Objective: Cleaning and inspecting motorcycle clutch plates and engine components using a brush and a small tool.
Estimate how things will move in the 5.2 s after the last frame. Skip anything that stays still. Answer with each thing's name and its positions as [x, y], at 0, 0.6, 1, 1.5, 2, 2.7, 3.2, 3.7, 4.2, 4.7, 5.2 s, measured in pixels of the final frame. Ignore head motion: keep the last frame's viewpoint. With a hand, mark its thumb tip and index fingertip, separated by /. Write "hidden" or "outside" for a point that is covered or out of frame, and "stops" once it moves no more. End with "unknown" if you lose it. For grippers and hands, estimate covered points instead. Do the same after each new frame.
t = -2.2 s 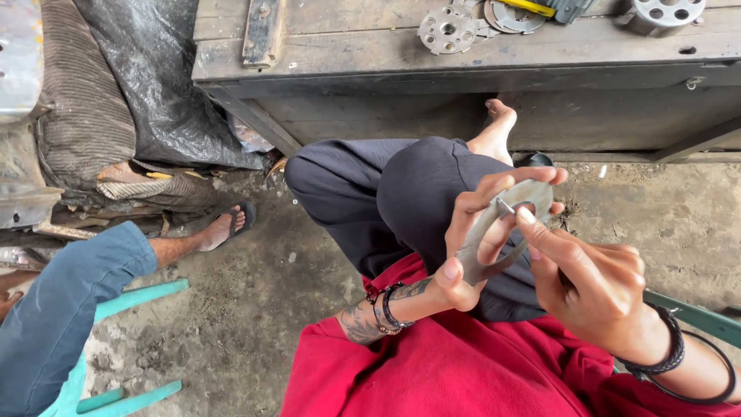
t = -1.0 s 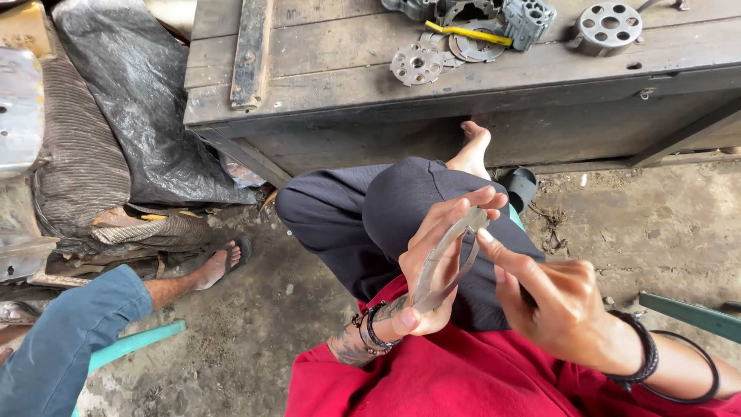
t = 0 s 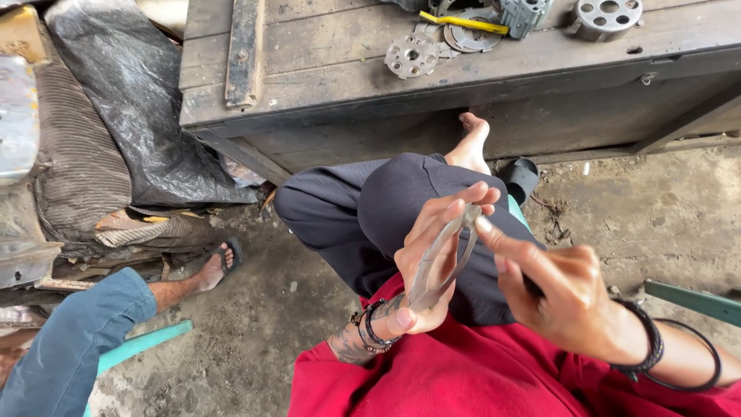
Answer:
metal clutch plate ring: [445, 258] [397, 248] [364, 237] [369, 221] [379, 214] [465, 236] [482, 254] [479, 255] [493, 263] [491, 270] [493, 287]
small dark-handled screwdriver: [523, 276] [512, 106] [479, 82] [451, 61] stops
yellow-handled wire brush: [464, 22] [464, 22] [464, 22] [455, 21] outside [685, 297] [582, 286] [585, 275] [606, 281] [612, 280] [568, 330]
left hand: [392, 321]/[459, 206] [306, 249]/[360, 182] [286, 230]/[320, 172] [297, 221]/[338, 162] [305, 227]/[351, 150] [391, 250]/[480, 168] [451, 303]/[468, 194] [470, 230]/[465, 192] [439, 355]/[469, 200] [455, 368]/[471, 221] [481, 390]/[470, 232]
right hand: [506, 256]/[487, 227] [502, 91]/[503, 87] [464, 53]/[448, 42] [485, 51]/[479, 35] [519, 37]/[514, 19] [687, 290]/[672, 264] [596, 292]/[590, 290] [596, 282]/[583, 264] [629, 291]/[616, 270] [613, 287]/[599, 272] [587, 302]/[570, 293]

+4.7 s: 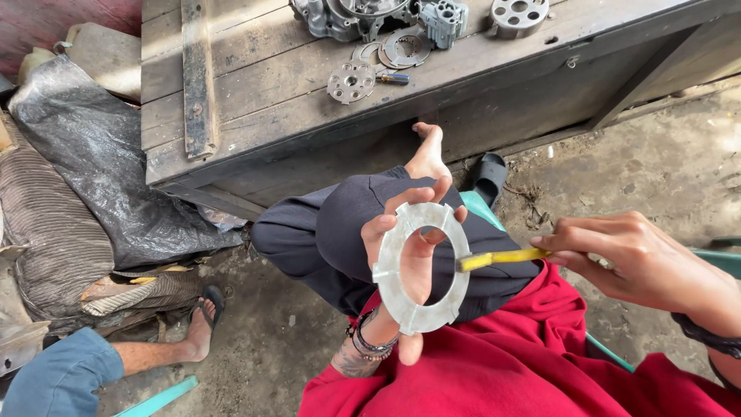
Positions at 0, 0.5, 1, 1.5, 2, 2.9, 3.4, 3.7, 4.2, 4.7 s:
metal clutch plate ring: [421, 268] [411, 283] [422, 283] [443, 286] [448, 289] [460, 294] [458, 291] [454, 288] [450, 283] [458, 299]
yellow-handled wire brush: [515, 256] [501, 282] [495, 288] [494, 273] [498, 272] [509, 245] [503, 284] [501, 264] [503, 267] [501, 249]
left hand: [405, 366]/[395, 225] [419, 381]/[383, 236] [438, 370]/[399, 232] [452, 370]/[435, 223] [437, 373]/[451, 212] [455, 378]/[458, 222] [453, 370]/[453, 222] [455, 371]/[446, 219] [463, 365]/[436, 221] [472, 384]/[429, 226]
right hand: [555, 261]/[542, 249] [537, 280]/[521, 275] [518, 292]/[512, 290] [516, 275]/[511, 277] [515, 277]/[513, 266] [528, 260]/[534, 261] [521, 287]/[521, 284] [522, 272]/[530, 274] [525, 271]/[520, 269] [529, 269]/[498, 230]

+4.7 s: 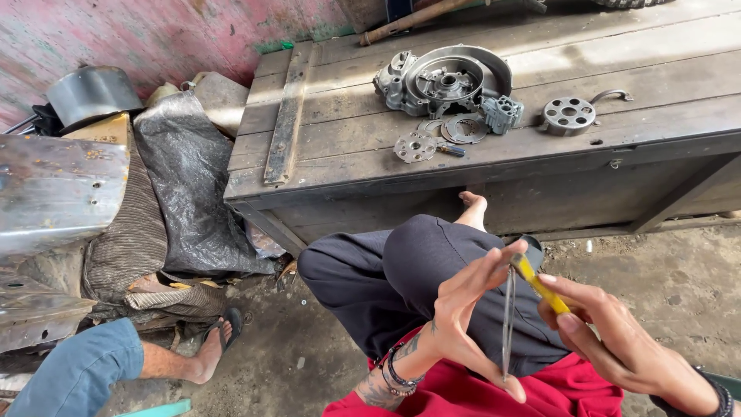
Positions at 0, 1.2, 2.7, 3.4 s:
metal clutch plate ring: [508, 319] [487, 295] stops
yellow-handled wire brush: [546, 293] [523, 279] [533, 289] [533, 279]
left hand: [511, 404]/[492, 251] [505, 380]/[474, 235] [494, 387]/[482, 237] [491, 383]/[485, 232]
right hand: [569, 321]/[544, 278] [535, 302]/[510, 252] [537, 304]/[520, 274] [541, 295]/[520, 268]

